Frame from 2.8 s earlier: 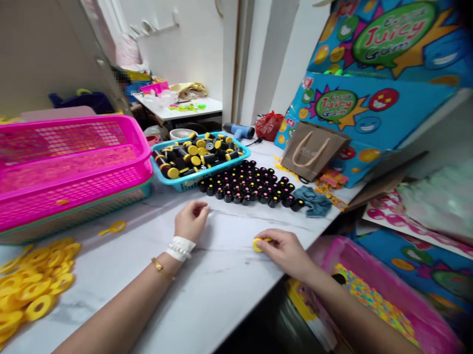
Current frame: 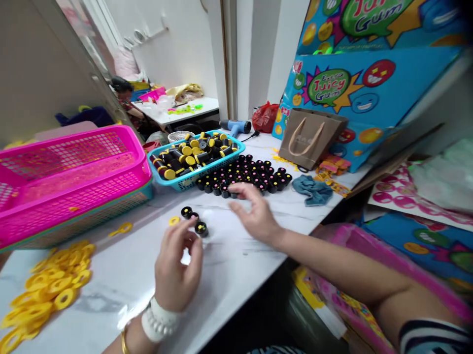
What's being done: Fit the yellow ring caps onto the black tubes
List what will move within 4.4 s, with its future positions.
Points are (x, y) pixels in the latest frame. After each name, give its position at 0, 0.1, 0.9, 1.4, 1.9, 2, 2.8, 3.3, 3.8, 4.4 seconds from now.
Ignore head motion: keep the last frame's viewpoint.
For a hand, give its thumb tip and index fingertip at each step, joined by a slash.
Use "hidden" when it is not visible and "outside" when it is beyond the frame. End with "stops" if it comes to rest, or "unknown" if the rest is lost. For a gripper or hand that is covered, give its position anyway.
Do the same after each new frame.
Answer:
bunch of black tubes: (276, 183) (276, 183) (276, 183) (272, 190) (272, 192) (273, 193) (277, 193) (275, 201) (247, 224) (242, 225)
left hand: (203, 242)/(201, 222) (222, 251)/(224, 230) (276, 202)/(264, 189) (278, 205)/(263, 189) (280, 205)/(265, 194) (280, 206)/(263, 193) (278, 205)/(261, 188) (275, 212)/(266, 202) (246, 236)/(237, 224) (243, 247)/(217, 220)
right hand: (234, 199)/(233, 190) (261, 179)/(258, 174) (274, 174)/(276, 177) (272, 181)/(269, 181) (272, 186)/(267, 184) (272, 186)/(267, 184) (285, 186)/(279, 180) (274, 199)/(270, 191) (244, 215)/(241, 211) (258, 243)/(256, 202)

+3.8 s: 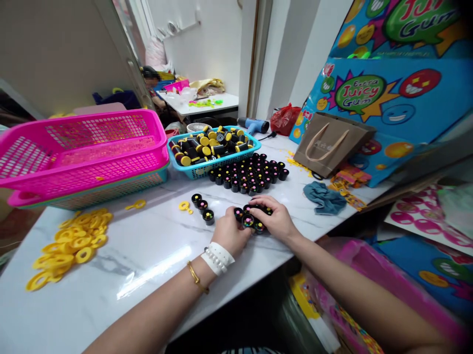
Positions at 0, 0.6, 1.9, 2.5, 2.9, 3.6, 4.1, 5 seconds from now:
yellow ring cap: (184, 206) (184, 206) hidden hidden hidden (184, 215) (212, 281) (210, 272)
bunch of black tubes: (253, 217) (247, 217) (228, 210) (225, 212) (223, 210) (221, 217) stops
left hand: (249, 228)/(242, 217) (245, 238)/(223, 209) (191, 184)/(201, 182) (196, 174)/(215, 181) (200, 176)/(219, 183) (185, 214)/(187, 210) (211, 300)/(211, 274) (184, 284)/(187, 267)
right hand: (250, 208)/(248, 204) (260, 237)/(264, 198) (229, 232)/(229, 191) (229, 237)/(247, 191) (218, 234)/(233, 188) (254, 234)/(263, 212) (211, 282)/(212, 281) (203, 275)/(206, 268)

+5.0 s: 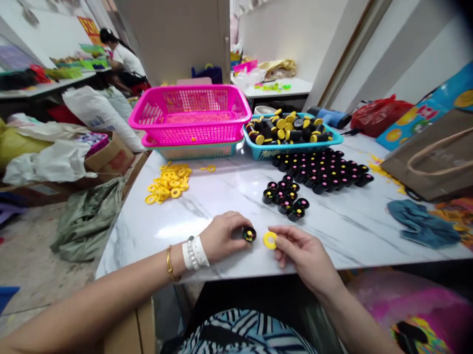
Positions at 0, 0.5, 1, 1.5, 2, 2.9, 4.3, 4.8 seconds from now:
yellow ring cap: (271, 240) (258, 240) (254, 241) (256, 248) (258, 240) (256, 248) hidden hidden
black tube: (249, 235) (252, 242) (248, 244) (253, 251) (252, 242) (250, 253) hidden hidden
left hand: (249, 239)/(251, 228) (259, 254)/(258, 242) (259, 249)/(257, 249) (259, 233)/(254, 241) (263, 251)/(259, 239) (255, 254)/(258, 249) (171, 187)/(171, 183) (179, 196)/(183, 194)
right hand: (274, 239)/(269, 236) (258, 236)/(266, 239) (255, 236)/(265, 240) (256, 236)/(266, 239) (267, 241)/(263, 237) (253, 250)/(255, 239) (358, 204)/(354, 204) unknown

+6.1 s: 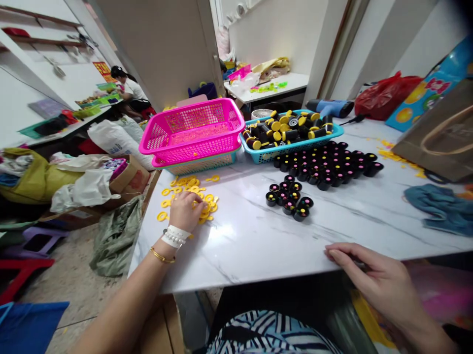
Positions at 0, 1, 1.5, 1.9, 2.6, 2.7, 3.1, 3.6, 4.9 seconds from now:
yellow ring cap: hidden (302, 251) (266, 240) (267, 243) (267, 243) (266, 243) (269, 244) (275, 250) (279, 250)
black tube: hidden (267, 230) (262, 243) (262, 245) (265, 247) (261, 244) (266, 248) (269, 252) (273, 253)
left hand: (205, 202)/(202, 205) (268, 234)/(265, 224) (269, 252)/(266, 241) (272, 252)/(267, 243) (267, 240)/(267, 238) (271, 249)/(270, 238) (274, 253)/(273, 248) (280, 261)/(278, 248) (278, 263)/(285, 259)
right hand: (334, 256)/(331, 253) (305, 249)/(308, 254) (265, 236)/(278, 243) (266, 241)/(280, 248) (266, 238)/(279, 245) (268, 240)/(277, 244) (280, 237)/(275, 241) (287, 254)/(284, 253) (291, 246)/(287, 245)

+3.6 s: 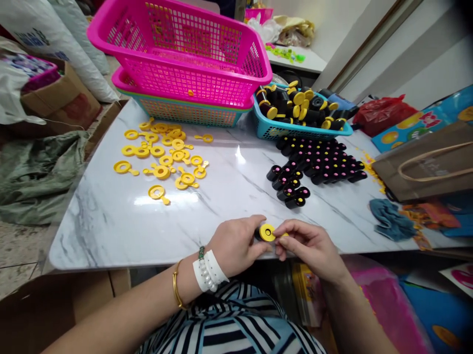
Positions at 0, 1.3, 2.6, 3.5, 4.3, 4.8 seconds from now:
yellow ring cap: (157, 192) (157, 192) (163, 189) (246, 260) (261, 221) (253, 213)
black tube: hidden (275, 170) (275, 170) (276, 171) (252, 212) (247, 216)
left hand: (269, 243)/(268, 230) (266, 245)/(274, 242) (172, 210)/(164, 194) (273, 186)/(272, 167) (257, 222)/(256, 212) (260, 220)/(260, 224)
right hand: (282, 240)/(278, 237) (288, 232)/(279, 229) (338, 140)/(334, 142) (250, 260)/(243, 254) (267, 213)/(261, 217) (256, 206)/(258, 212)

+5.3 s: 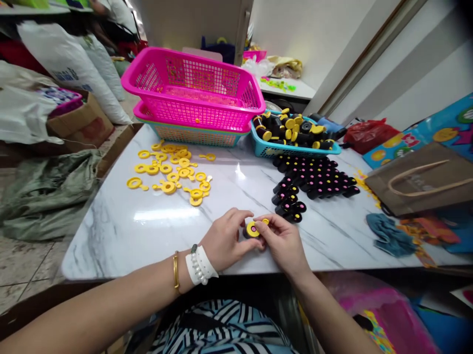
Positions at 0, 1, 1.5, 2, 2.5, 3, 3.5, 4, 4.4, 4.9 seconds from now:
yellow ring cap: (253, 229) (253, 229) (302, 131) hidden hidden hidden hidden hidden hidden hidden
yellow ring cap: (196, 200) (196, 200) (196, 200) (196, 201) (237, 239) (302, 252) (310, 241) (286, 243) (262, 227) (260, 221)
black tube: hidden hidden hidden hidden hidden (283, 196) (282, 194) (259, 218) (253, 226) (253, 229)
left hand: (261, 244)/(255, 221) (251, 239)/(251, 234) (214, 220)/(212, 209) (199, 213)/(196, 199) (234, 246)/(236, 247) (270, 230)/(269, 228) (275, 200)/(285, 191) (254, 222)/(261, 212) (261, 235)/(261, 228) (264, 229)/(260, 230)
right hand: (256, 222)/(256, 223) (251, 232)/(255, 230) (297, 139)/(299, 132) (336, 112)/(333, 118) (275, 267)/(267, 248) (299, 245)/(289, 244) (312, 242)/(303, 243) (288, 240)/(281, 236) (264, 221)/(263, 221) (261, 220)/(266, 224)

